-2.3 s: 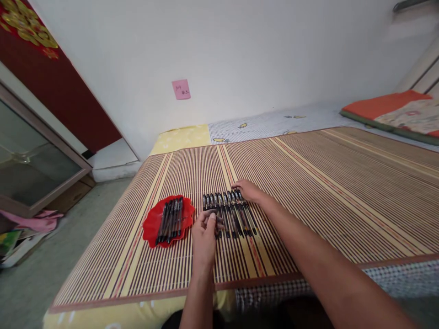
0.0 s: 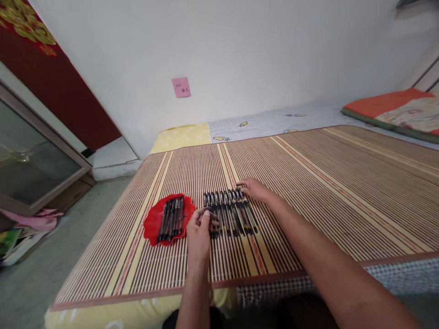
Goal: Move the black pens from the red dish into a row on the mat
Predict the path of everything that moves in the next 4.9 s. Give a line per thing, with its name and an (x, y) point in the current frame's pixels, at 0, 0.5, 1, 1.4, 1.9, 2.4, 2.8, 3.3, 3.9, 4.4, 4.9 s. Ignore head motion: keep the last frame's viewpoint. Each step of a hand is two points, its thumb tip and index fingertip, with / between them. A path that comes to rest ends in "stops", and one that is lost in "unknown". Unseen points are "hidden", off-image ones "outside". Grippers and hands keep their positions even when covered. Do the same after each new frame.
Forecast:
left hand: (209, 210)/(210, 211) (211, 210)/(211, 210) (212, 210)/(212, 211) (211, 210)/(212, 211) (211, 211)/(212, 211) (210, 211)/(212, 211) (211, 211)/(212, 212) (211, 211)/(212, 211) (215, 212)/(215, 211) (217, 212)/(217, 213) (224, 217)/(224, 217)
right hand: (240, 189)/(235, 185) (238, 194)/(233, 188) (238, 196)/(233, 190) (241, 191)/(236, 186) (241, 192)/(237, 188) (234, 195)/(230, 190) (234, 194)/(231, 189) (250, 196)/(245, 191) (261, 209)/(256, 204) (260, 206)/(254, 202) (255, 200)/(252, 199)

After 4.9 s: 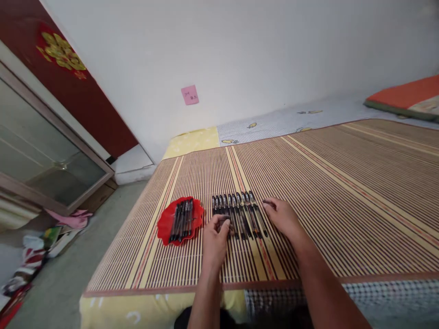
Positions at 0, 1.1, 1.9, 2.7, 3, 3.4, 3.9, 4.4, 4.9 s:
black pen: (190, 218) (196, 198) (265, 219) (256, 219) (256, 221) (257, 228) (261, 232) (245, 219) (245, 218)
pen cap: hidden hidden (275, 190) (265, 202) (265, 202) (267, 202) (297, 188) (277, 193) (258, 206)
thin pen refill: hidden hidden hidden hidden hidden hidden (273, 203) (259, 206) (259, 224)
left hand: (231, 220)/(231, 220) (198, 207)/(196, 208) (266, 220)/(261, 226) (255, 216)/(256, 225) (259, 217)/(253, 225) (259, 216)/(255, 226) (262, 221)/(260, 235) (259, 220)/(252, 227) (252, 218)/(254, 217)
right hand: (265, 203)/(261, 202) (267, 196)/(262, 194) (276, 188)/(273, 190) (253, 205)/(253, 206) (253, 205)/(254, 207) (257, 205)/(257, 208) (289, 184)/(289, 187) (267, 191)/(266, 193) (246, 207)/(252, 213)

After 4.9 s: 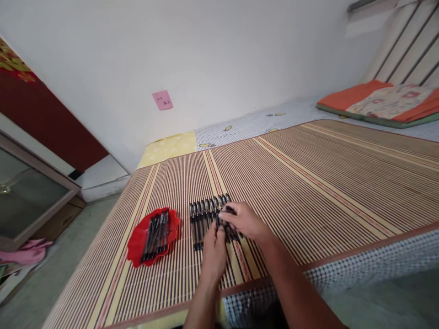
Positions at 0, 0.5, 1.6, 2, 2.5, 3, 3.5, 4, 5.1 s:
black pen: (217, 225) (219, 224) hidden hidden hidden hidden (228, 224) (224, 220) (242, 213)
pen cap: (230, 210) (255, 200) (245, 202) (247, 201) (247, 202) (249, 199) hidden hidden hidden
thin pen refill: (232, 228) (251, 224) (245, 220) (247, 220) (247, 220) (247, 220) hidden hidden hidden
left hand: (225, 224)/(228, 222) (224, 225)/(228, 224) (253, 247)/(254, 230) (257, 249)/(261, 237) (256, 248)/(261, 239) (251, 239)/(256, 231) (231, 224)/(231, 221) (226, 222)/(226, 224) (207, 218)/(206, 219)
right hand: (219, 214)/(225, 218) (245, 203)/(252, 209) (241, 204)/(241, 208) (243, 203)/(242, 206) (243, 203)/(243, 205) (242, 198)/(241, 203) (223, 207)/(214, 214) (227, 212)/(226, 211) (237, 196)/(235, 196)

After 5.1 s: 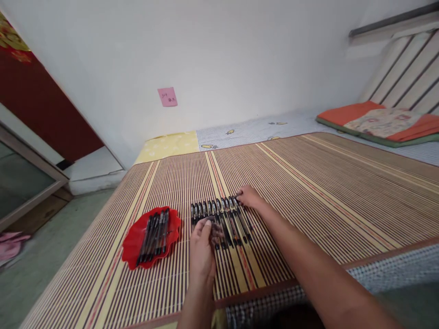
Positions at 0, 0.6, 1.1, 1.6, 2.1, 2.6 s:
right hand: (239, 199)/(237, 200) (238, 199)/(235, 199) (235, 200)/(232, 196) (247, 202)/(244, 200) (245, 213)/(241, 209) (244, 212)/(239, 210)

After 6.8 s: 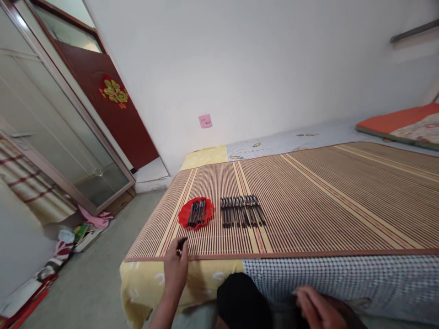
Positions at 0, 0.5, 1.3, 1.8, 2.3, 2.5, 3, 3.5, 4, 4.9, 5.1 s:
black pen: (193, 214) (198, 207) (239, 241) (291, 311) outside (285, 320) (287, 328) outside outside outside outside
pen cap: hidden hidden (237, 229) (287, 289) (319, 287) (326, 310) (305, 308) (307, 310) (304, 313) stops
left hand: (189, 242)/(188, 239) (205, 212)/(203, 212) (242, 258)/(237, 263) outside outside outside/(280, 318) outside/(278, 327) outside outside outside (284, 326)/outside

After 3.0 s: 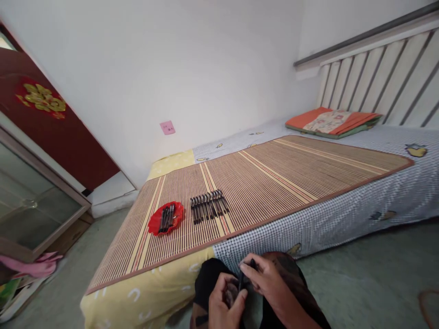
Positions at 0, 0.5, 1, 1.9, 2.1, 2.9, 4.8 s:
black pen: (241, 282) (242, 283) (241, 287) (239, 286) (240, 292) (241, 292) hidden
pen cap: (252, 263) (253, 264) (252, 268) (252, 269) (253, 269) (280, 229) hidden
thin pen refill: hidden hidden hidden hidden hidden (263, 244) (235, 202)
left hand: (247, 288)/(239, 288) (244, 287)/(243, 288) (244, 286)/(242, 293) (243, 287)/(243, 295) (240, 283)/(247, 298) (243, 283)/(245, 300) (266, 221)/(268, 221)
right hand: (239, 264)/(245, 271) (241, 264)/(243, 271) (241, 268)/(239, 272) (241, 271)/(237, 274) (241, 271)/(239, 275) (268, 228)/(267, 229) (229, 191)/(233, 191)

